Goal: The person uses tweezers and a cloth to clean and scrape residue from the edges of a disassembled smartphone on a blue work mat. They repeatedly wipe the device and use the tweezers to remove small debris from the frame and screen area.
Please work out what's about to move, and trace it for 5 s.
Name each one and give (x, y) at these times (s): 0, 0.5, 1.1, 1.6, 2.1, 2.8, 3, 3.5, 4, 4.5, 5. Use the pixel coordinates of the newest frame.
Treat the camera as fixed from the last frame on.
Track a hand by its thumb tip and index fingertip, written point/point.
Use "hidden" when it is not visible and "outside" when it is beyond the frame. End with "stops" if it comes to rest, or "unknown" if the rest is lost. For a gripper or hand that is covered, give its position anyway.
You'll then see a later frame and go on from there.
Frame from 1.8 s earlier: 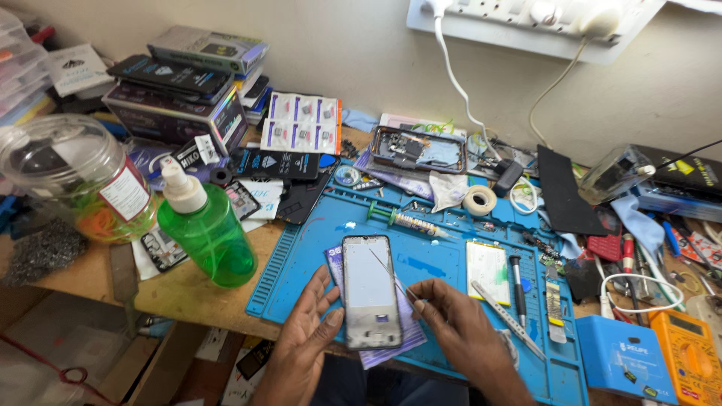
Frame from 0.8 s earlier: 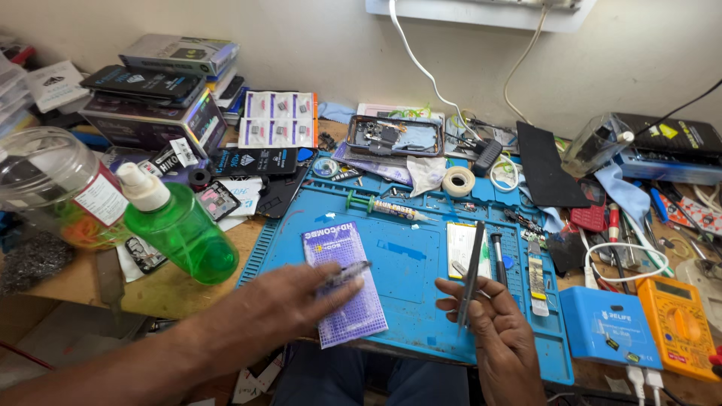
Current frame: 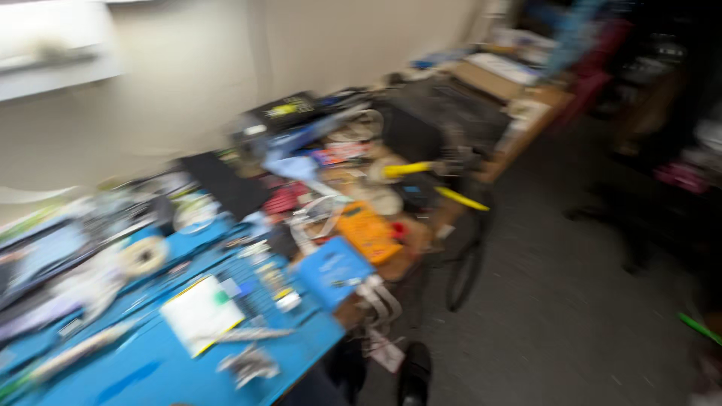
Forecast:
disassembled smartphone frame: hidden hidden (133, 394) outside outside outside outside stops
long metal tweezers: hidden hidden (292, 326) (196, 381) outside outside stops
small stained white cloth: (249, 364) (249, 364) (249, 364) (249, 364) (249, 364) (219, 343) (218, 343) (160, 392) outside outside outside

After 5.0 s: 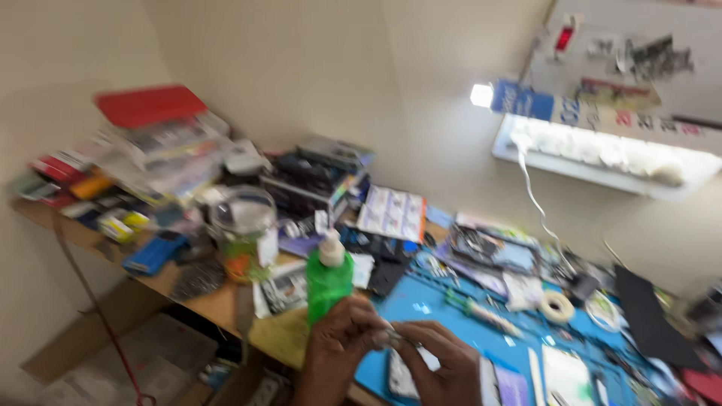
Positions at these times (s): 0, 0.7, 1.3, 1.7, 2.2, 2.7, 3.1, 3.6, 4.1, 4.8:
disassembled smartphone frame: (423, 376) (423, 376) (423, 376) (423, 376) (423, 376) (450, 387) (447, 386) (450, 380) stops
small stained white cloth: (387, 335) (345, 251) (350, 249) (355, 254) (369, 254) outside outside (510, 404) outside (512, 404)
left hand: (383, 335)/(382, 325) (370, 295)/(339, 242) (370, 293)/(346, 245) (371, 294)/(348, 247) (369, 312)/(337, 259) outside/(492, 390) outside/(489, 399) outside/(490, 390) stops
right hand: (398, 343)/(400, 319) (358, 252)/(353, 236) (358, 260)/(356, 242) (361, 263)/(358, 247) (370, 276)/(370, 259) outside outside outside stops

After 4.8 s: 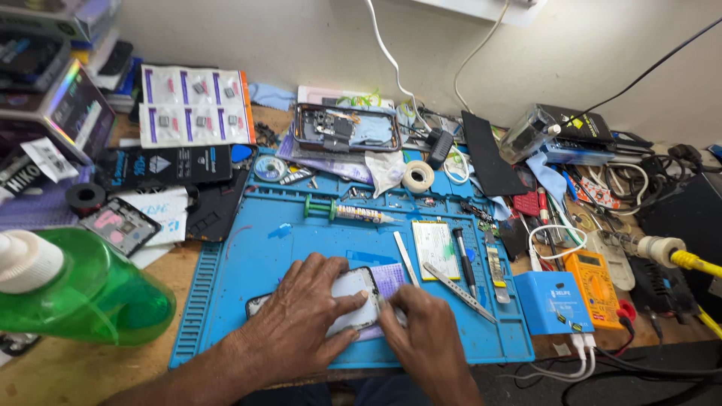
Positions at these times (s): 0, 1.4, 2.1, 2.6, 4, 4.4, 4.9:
small stained white cloth: (385, 304) (379, 299) (377, 281) (374, 279) (376, 282) (378, 296) (375, 282)
right hand: (383, 305)/(395, 308) (382, 294)/(388, 297) (379, 285)/(385, 286) (377, 284)/(383, 283) (380, 289)/(384, 291) (379, 287)/(384, 287) (371, 278)/(379, 279)

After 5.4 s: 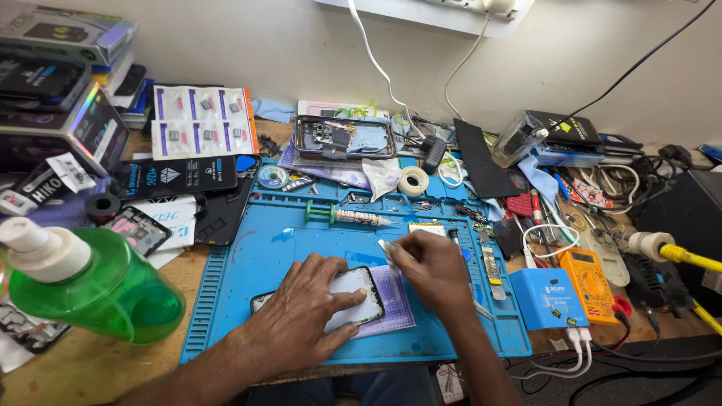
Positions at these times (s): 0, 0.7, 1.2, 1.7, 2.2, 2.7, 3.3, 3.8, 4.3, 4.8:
disassembled smartphone frame: (322, 303) (319, 297) (318, 296) (318, 297) (324, 301) (314, 316) (314, 316) (314, 316) (314, 316) (327, 299)
long metal tweezers: (384, 246) (384, 246) (384, 246) (384, 246) (384, 246) (408, 275) (478, 291) (463, 305) (508, 300) (510, 345)
small stained white cloth: (390, 253) (378, 292) (381, 292) (380, 294) (434, 258) (408, 280) (445, 271) (427, 288) (429, 269) (422, 257)
left hand: (353, 329)/(362, 294) (352, 329)/(361, 293) (352, 328)/(361, 293) (349, 329)/(361, 294) (353, 343)/(363, 290) (362, 286)/(360, 265) (371, 275)/(370, 255) (413, 303)/(429, 275) (405, 258)/(443, 250) (345, 339)/(371, 283)
right hand: (388, 253)/(393, 258) (381, 294)/(390, 298) (382, 295)/(390, 297) (380, 295)/(390, 297) (451, 264)/(436, 235) (422, 307)/(415, 279) (457, 316)/(461, 262) (433, 328)/(461, 240) (468, 340)/(492, 273) (439, 340)/(447, 328)

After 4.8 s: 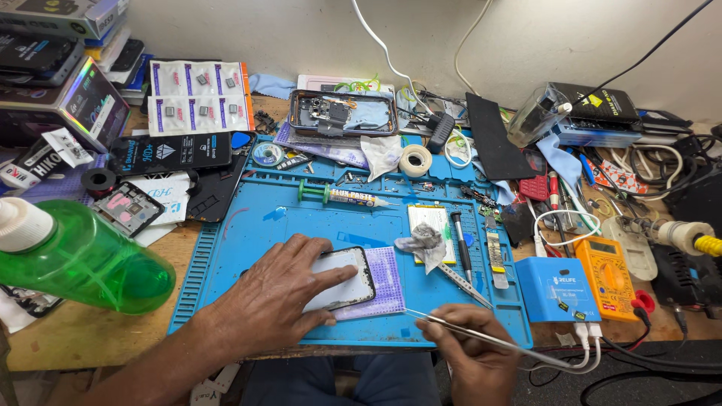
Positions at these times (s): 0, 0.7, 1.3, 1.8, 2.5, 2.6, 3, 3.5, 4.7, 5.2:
disassembled smartphone frame: (312, 285) (306, 294) (304, 298) (301, 293) (302, 293) (303, 296) (304, 294) (302, 294) (302, 300) (302, 301)
long metal tweezers: (490, 338) (432, 347) (422, 348) (427, 344) (420, 332) (424, 343) (416, 327) (420, 336) (416, 353) (419, 353)
left hand: (331, 326)/(359, 269) (329, 328)/(343, 285) (327, 326)/(337, 289) (328, 324)/(324, 291) stops
right hand: (435, 327)/(443, 315) (388, 310)/(390, 296) (381, 308)/(384, 296) (384, 305)/(387, 292) (383, 300)/(386, 292) (382, 300)/(386, 291) (379, 298)/(382, 288) (382, 304)/(384, 296) (381, 312)/(385, 300) (380, 313)/(383, 302)

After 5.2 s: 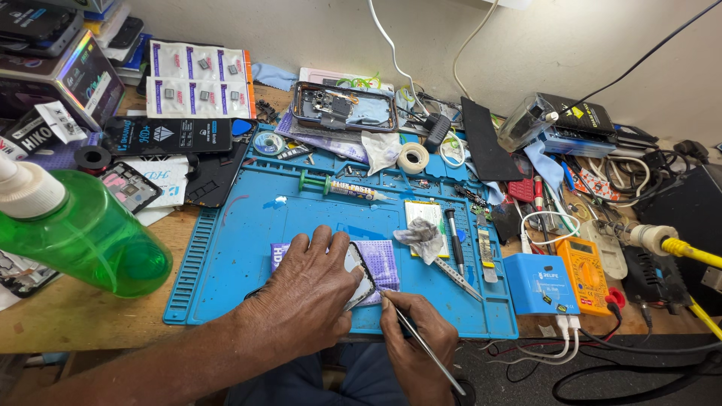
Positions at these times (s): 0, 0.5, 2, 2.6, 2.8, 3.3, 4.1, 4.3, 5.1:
disassembled smartphone frame: (311, 288) (310, 292) (308, 290) (307, 289) (307, 288) (308, 285) (300, 281) (299, 278) (299, 274)
long metal tweezers: (422, 343) (416, 349) (426, 325) (421, 342) (423, 333) (436, 324) (423, 292) (426, 263) (395, 245)
left hand: (332, 315)/(336, 283) (334, 321)/(331, 293) (331, 315)/(332, 288) (332, 314)/(336, 275) (334, 311)/(340, 272) (330, 308)/(349, 272) (319, 301)/(336, 269) (317, 299)/(334, 266) (315, 297)/(332, 268)
right hand: (384, 304)/(388, 294) (382, 307)/(387, 293) (385, 300)/(385, 292) (381, 308)/(382, 297) (383, 306)/(383, 296) (388, 314)/(383, 298) (379, 296)/(380, 282) (380, 275)/(382, 266) (365, 266)/(369, 261)

